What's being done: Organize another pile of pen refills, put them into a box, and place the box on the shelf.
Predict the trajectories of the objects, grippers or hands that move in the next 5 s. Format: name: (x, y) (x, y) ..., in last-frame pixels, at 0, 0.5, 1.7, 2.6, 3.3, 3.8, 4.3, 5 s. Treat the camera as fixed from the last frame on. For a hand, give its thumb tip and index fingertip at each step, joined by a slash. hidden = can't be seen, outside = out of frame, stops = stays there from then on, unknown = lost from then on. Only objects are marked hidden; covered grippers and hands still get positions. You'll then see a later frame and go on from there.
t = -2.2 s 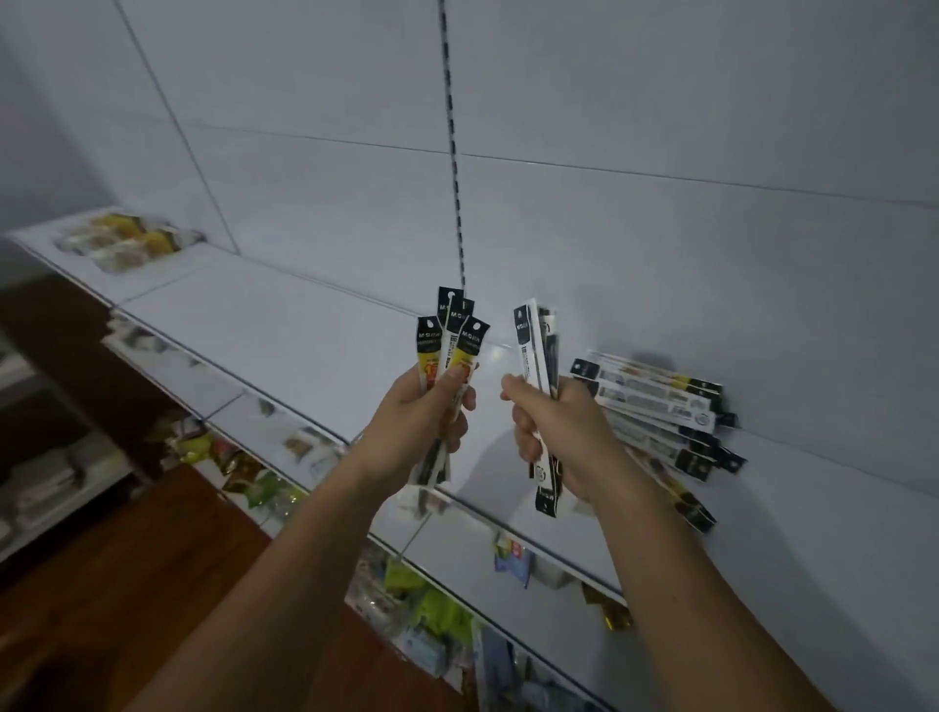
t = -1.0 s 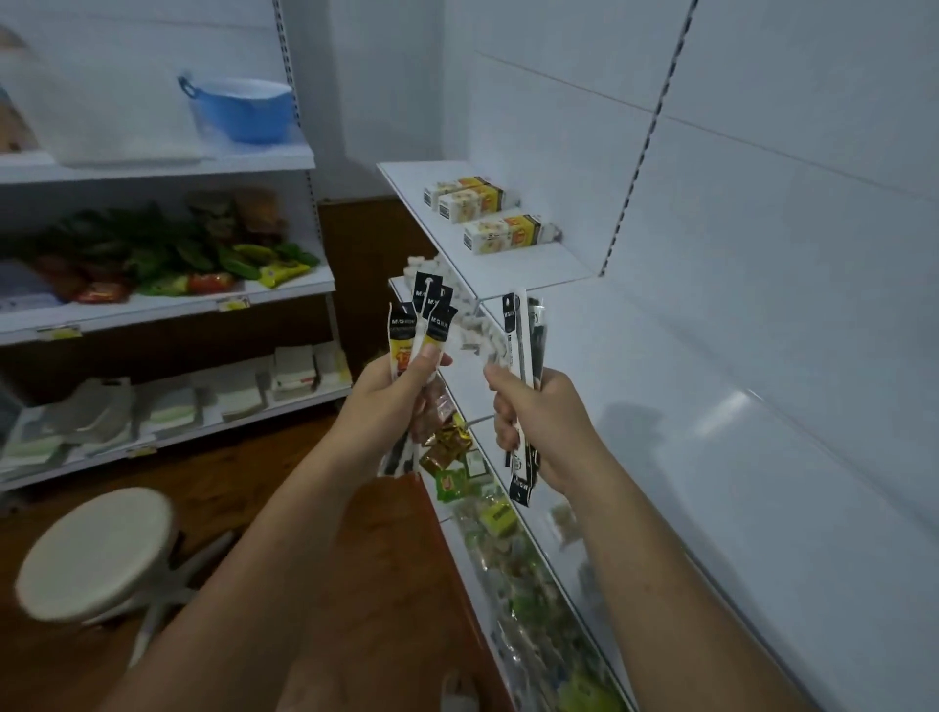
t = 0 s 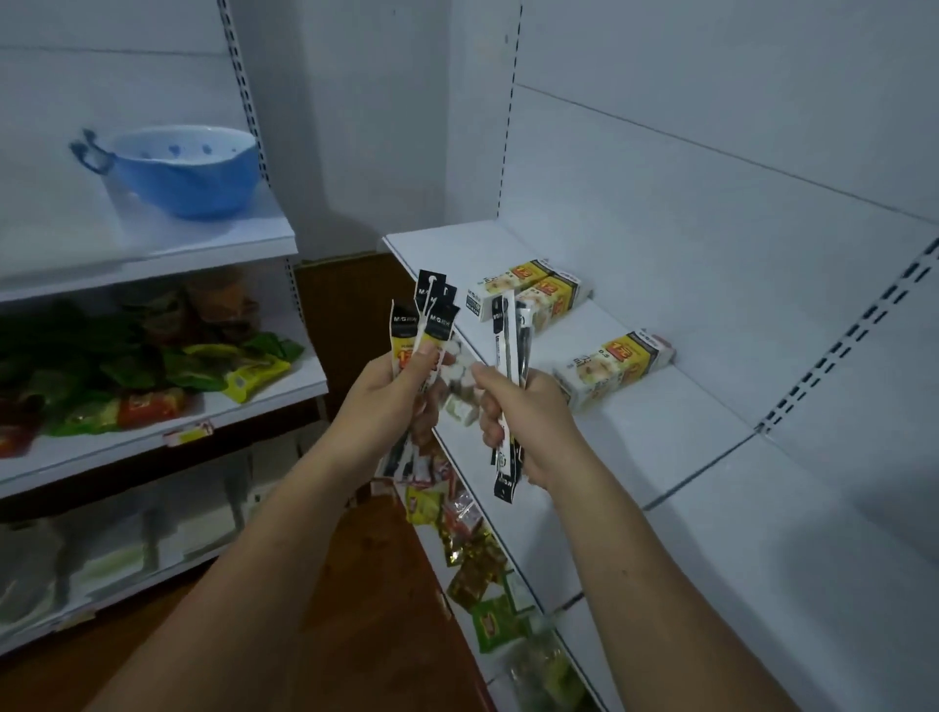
bunch of yellow and black pen refill packets: (417, 370) (490, 288) (590, 303) (595, 279) (574, 274) (577, 271) (573, 273) (557, 263)
bunch of white and black pen refill packets: (509, 393) (565, 332) (645, 375) (667, 369) (665, 378) (597, 331) (606, 340) (602, 339)
open yellow and white refill box: (612, 367) (612, 367) (606, 335) (619, 297) (604, 269) stops
left hand: (432, 341)/(440, 384) (519, 297)/(506, 308) (617, 317)/(624, 312) (628, 297)/(635, 286) (603, 281)/(593, 293) (605, 288)/(594, 305) (605, 290)/(600, 296) (588, 281)/(587, 286)
right hand: (473, 364)/(485, 396) (540, 306)/(543, 326) (627, 352)/(628, 354) (637, 344)/(655, 339) (682, 346)/(661, 350) (604, 298)/(575, 319) (609, 304)/(600, 314) (602, 303)/(594, 315)

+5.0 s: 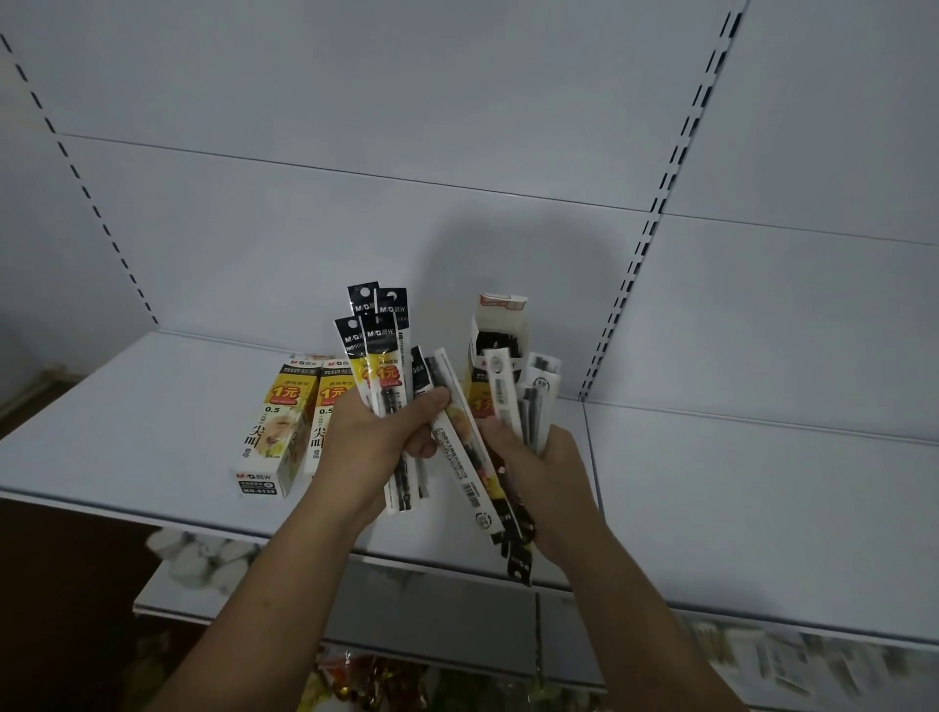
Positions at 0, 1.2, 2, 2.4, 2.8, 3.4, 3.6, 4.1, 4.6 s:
bunch of yellow and black pen refill packets: (383, 391) (417, 412) (408, 377) (429, 367) (434, 368) (440, 371) (447, 373) (452, 378) (445, 366)
bunch of white and black pen refill packets: (511, 452) (560, 407) (555, 414) (629, 271) (554, 275) (565, 282) (581, 266) (546, 300) (578, 277)
open yellow and white refill box: (489, 385) (489, 385) (489, 385) (493, 393) (488, 396) (497, 401) (508, 401) (527, 406) (504, 397)
left hand: (439, 392)/(439, 397) (465, 428)/(446, 450) (460, 368)/(459, 382) (491, 385)/(468, 341) (489, 382)/(478, 350) (493, 388)/(484, 357) (498, 392)/(493, 365) (506, 390)/(494, 378) (495, 388)/(492, 374)
right hand: (483, 414)/(474, 427) (517, 372)/(520, 396) (522, 396)/(521, 391) (602, 257)/(600, 269) (524, 265)/(527, 263) (540, 280)/(537, 275) (554, 255)/(552, 249) (517, 317)/(525, 310) (537, 295)/(546, 279)

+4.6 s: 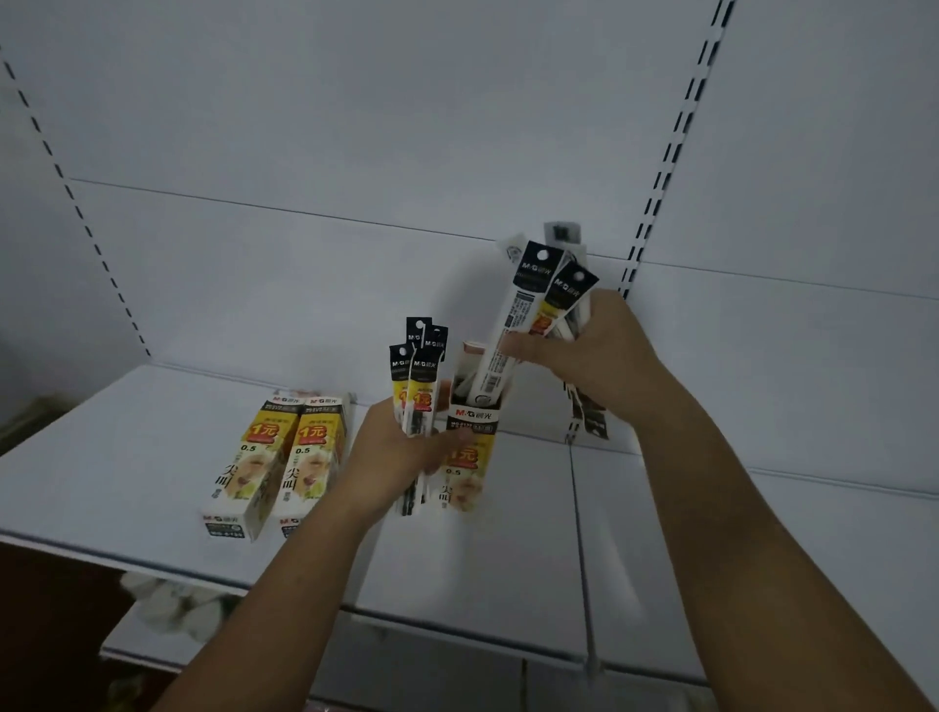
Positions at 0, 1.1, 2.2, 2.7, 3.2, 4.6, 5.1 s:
bunch of white and black pen refill packets: (546, 326) (533, 322) (543, 331) (549, 330) (506, 346) (516, 339) (562, 378)
open yellow and white refill box: (468, 446) (447, 434) (456, 436) (454, 437) (451, 438) (451, 437) (458, 432)
right hand: (506, 342)/(514, 327) (492, 334)/(505, 321) (489, 344)/(516, 344) (489, 341)/(502, 327) (471, 381)/(493, 374) (480, 348)/(490, 362) (546, 320)/(525, 334)

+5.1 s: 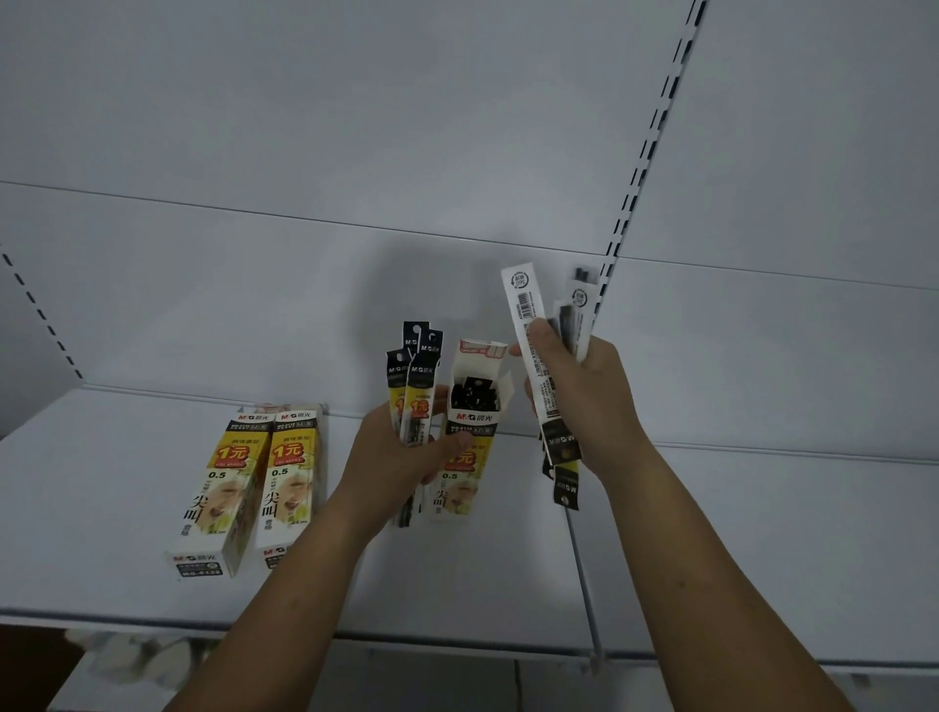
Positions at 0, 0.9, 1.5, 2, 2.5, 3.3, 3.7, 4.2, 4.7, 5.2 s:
bunch of yellow and black pen refill packets: (412, 415) (408, 417) (408, 415) (390, 407) (391, 398) (413, 420) (406, 415) (407, 410) (394, 397) (415, 387)
bunch of white and black pen refill packets: (558, 379) (574, 412) (569, 406) (563, 425) (506, 414) (493, 422) (490, 417) (480, 440) (539, 367) (559, 366)
open yellow and white refill box: (467, 446) (465, 449) (466, 446) (468, 495) stops
left hand: (462, 436)/(458, 409) (460, 434)/(453, 421) (460, 434)/(451, 419) (454, 424)/(434, 383) (464, 426)/(442, 419) (469, 456)/(467, 431) (464, 454)/(458, 420) (457, 455)/(473, 426) (443, 382)/(454, 415) (463, 400)/(469, 413)
right hand: (539, 321)/(516, 336) (549, 379)/(519, 366) (550, 377)/(558, 366) (540, 368)/(537, 403) (488, 347)/(466, 367) (505, 350)/(497, 355) (544, 348)/(587, 305) (485, 447)/(467, 377) (538, 390)/(539, 423) (544, 338)/(512, 358)

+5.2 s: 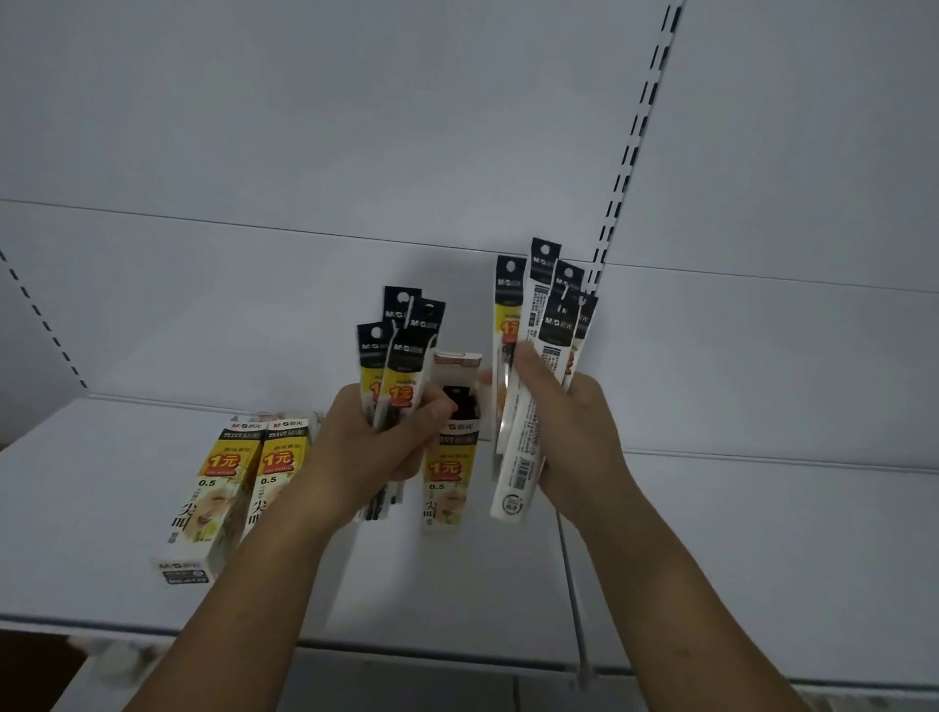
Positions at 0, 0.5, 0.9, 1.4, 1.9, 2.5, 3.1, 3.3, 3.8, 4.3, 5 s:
bunch of yellow and black pen refill packets: (392, 396) (369, 405) (381, 414) (393, 415) (392, 416) (394, 417) (392, 418) (393, 418) (393, 427) stops
bunch of white and black pen refill packets: (537, 374) (529, 366) (529, 384) (536, 326) (482, 373) (504, 342) (469, 380) (473, 372) (453, 403) (469, 396) (579, 362)
left hand: (440, 409)/(446, 422) (434, 418)/(411, 384) (444, 432)/(422, 390) (443, 445)/(440, 411) (443, 440)/(438, 412) (447, 441)/(443, 406) (447, 444)/(440, 415) (445, 444)/(440, 418) (447, 442)/(446, 423) (446, 440)/(437, 423) (443, 447)/(438, 421)
right hand: (520, 346)/(492, 366) (523, 338)/(501, 351) (507, 365)/(495, 363) (504, 332)/(486, 342) (458, 387)/(474, 390) (470, 363)/(480, 363) (453, 407)/(460, 407) (452, 399)/(455, 396) (431, 444)/(429, 408) (438, 425)/(453, 420) (553, 331)/(548, 382)

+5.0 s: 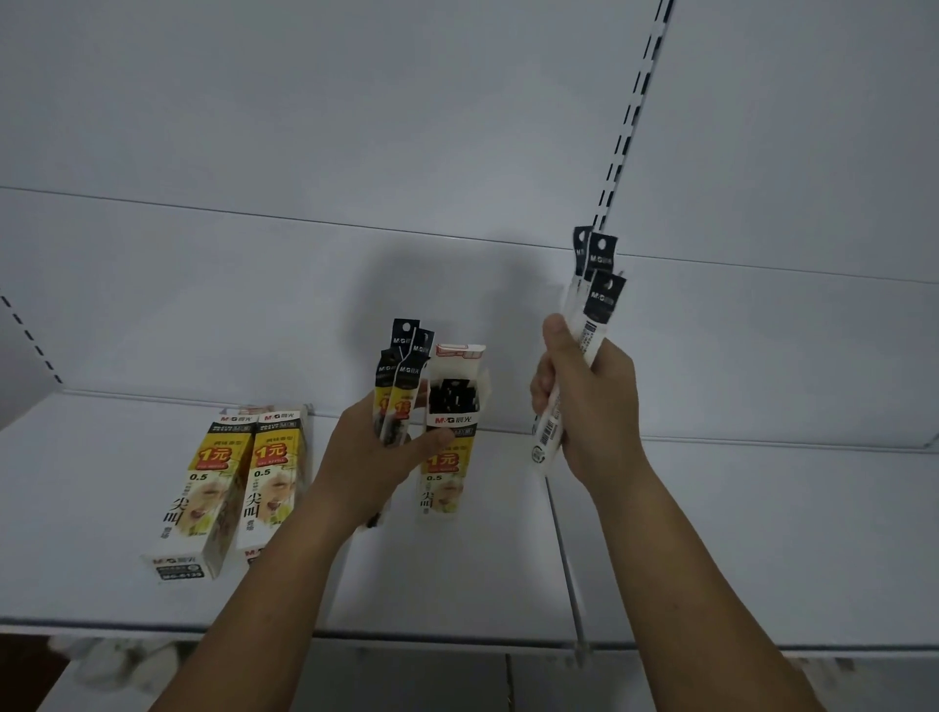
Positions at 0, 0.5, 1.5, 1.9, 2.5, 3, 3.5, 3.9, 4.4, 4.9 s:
bunch of white and black pen refill packets: (578, 346) (543, 330) (540, 304) (496, 311) (490, 316) (484, 323) (501, 309) (492, 313) (475, 340) (470, 357)
right hand: (552, 317)/(547, 367) (526, 319)/(514, 320) (509, 305)/(523, 287) (476, 310)/(480, 327) (466, 340)/(483, 359) (451, 361)/(472, 365) (468, 346)/(482, 357) (462, 347)/(486, 366) (445, 385)/(466, 381) (461, 378)/(471, 385)

